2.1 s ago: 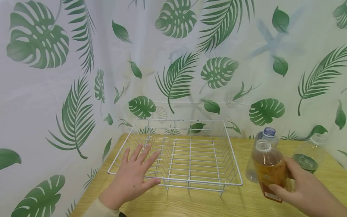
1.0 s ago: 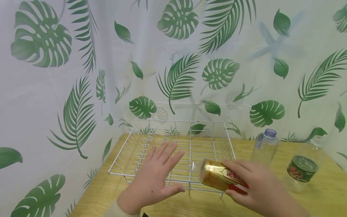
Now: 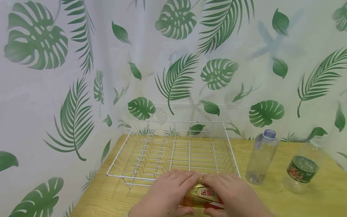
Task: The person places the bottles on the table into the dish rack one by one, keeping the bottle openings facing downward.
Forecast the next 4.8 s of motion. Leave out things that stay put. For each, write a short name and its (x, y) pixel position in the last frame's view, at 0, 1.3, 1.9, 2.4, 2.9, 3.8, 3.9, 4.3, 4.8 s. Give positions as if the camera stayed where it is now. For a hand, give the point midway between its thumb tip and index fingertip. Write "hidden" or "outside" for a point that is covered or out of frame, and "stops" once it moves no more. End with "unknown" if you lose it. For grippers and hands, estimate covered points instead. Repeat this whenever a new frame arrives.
plastic bottle with red and gold label: (202, 195) (200, 187) (209, 185) (211, 186) (211, 190) (217, 185) (218, 185) (222, 182) (229, 177)
left hand: (201, 186) (198, 183) (208, 186) (209, 188) (211, 191) (203, 179) (201, 177) (190, 166) (156, 153)
right hand: (203, 187) (216, 178) (224, 165) (219, 168) (215, 174) (223, 170) (225, 169) (228, 165) (236, 162)

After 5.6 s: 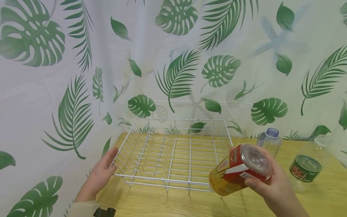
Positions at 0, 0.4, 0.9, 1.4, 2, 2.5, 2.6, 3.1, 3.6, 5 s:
plastic bottle with red and gold label: (236, 172) (234, 168) (224, 156) (210, 135) (184, 112) (167, 108) (165, 110) (161, 121) (160, 125) (160, 125)
right hand: (244, 157) (241, 154) (231, 143) (216, 123) (190, 102) (172, 98) (171, 100) (166, 109) (168, 113) (189, 95)

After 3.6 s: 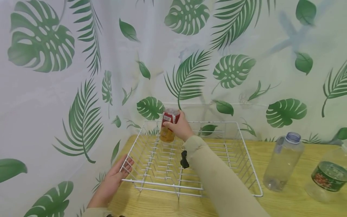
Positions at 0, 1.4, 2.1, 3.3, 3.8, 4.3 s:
clear bottle with blue neck: (284, 162) (284, 162) (284, 162) (284, 162) (284, 162) (290, 165)
right hand: (177, 115) (201, 97) (261, 107) (292, 155) (281, 160) (274, 163)

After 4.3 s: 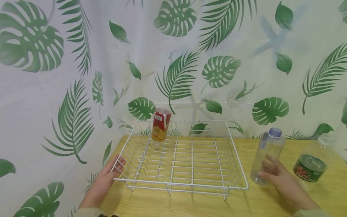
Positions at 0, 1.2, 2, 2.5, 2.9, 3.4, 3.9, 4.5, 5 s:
clear bottle with blue neck: (267, 156) (272, 148) (238, 161) (215, 172) (203, 183) (200, 191) (200, 194) (205, 183) (212, 174)
left hand: (129, 158) (128, 153) (155, 148) (194, 167) (201, 180) (200, 186) (199, 188) (198, 180) (206, 178)
right hand: (260, 158) (268, 149) (248, 158) (228, 171) (217, 182) (212, 188) (213, 188) (226, 170) (238, 161)

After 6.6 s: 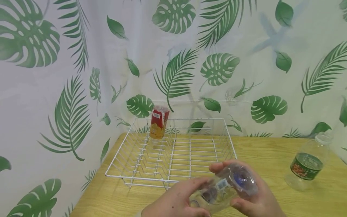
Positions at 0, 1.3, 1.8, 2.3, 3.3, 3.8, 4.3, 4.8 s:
clear bottle with blue neck: (221, 189) (246, 173) (249, 165) (239, 157) (184, 126) (162, 122) (156, 126) (154, 127)
left hand: (216, 190) (145, 142) (131, 145) (128, 148) stops
right hand: (226, 172) (259, 153) (264, 146) (251, 136) (195, 105) (166, 103) (157, 110) (154, 111)

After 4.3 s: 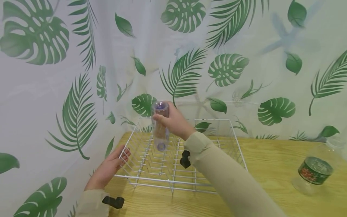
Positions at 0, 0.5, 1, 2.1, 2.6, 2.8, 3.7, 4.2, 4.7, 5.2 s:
clear bottle with blue neck: (161, 126) (159, 127) (158, 132) stops
right hand: (163, 109) (160, 111) (162, 114) (169, 113) (190, 109) (202, 110) (293, 136) unknown

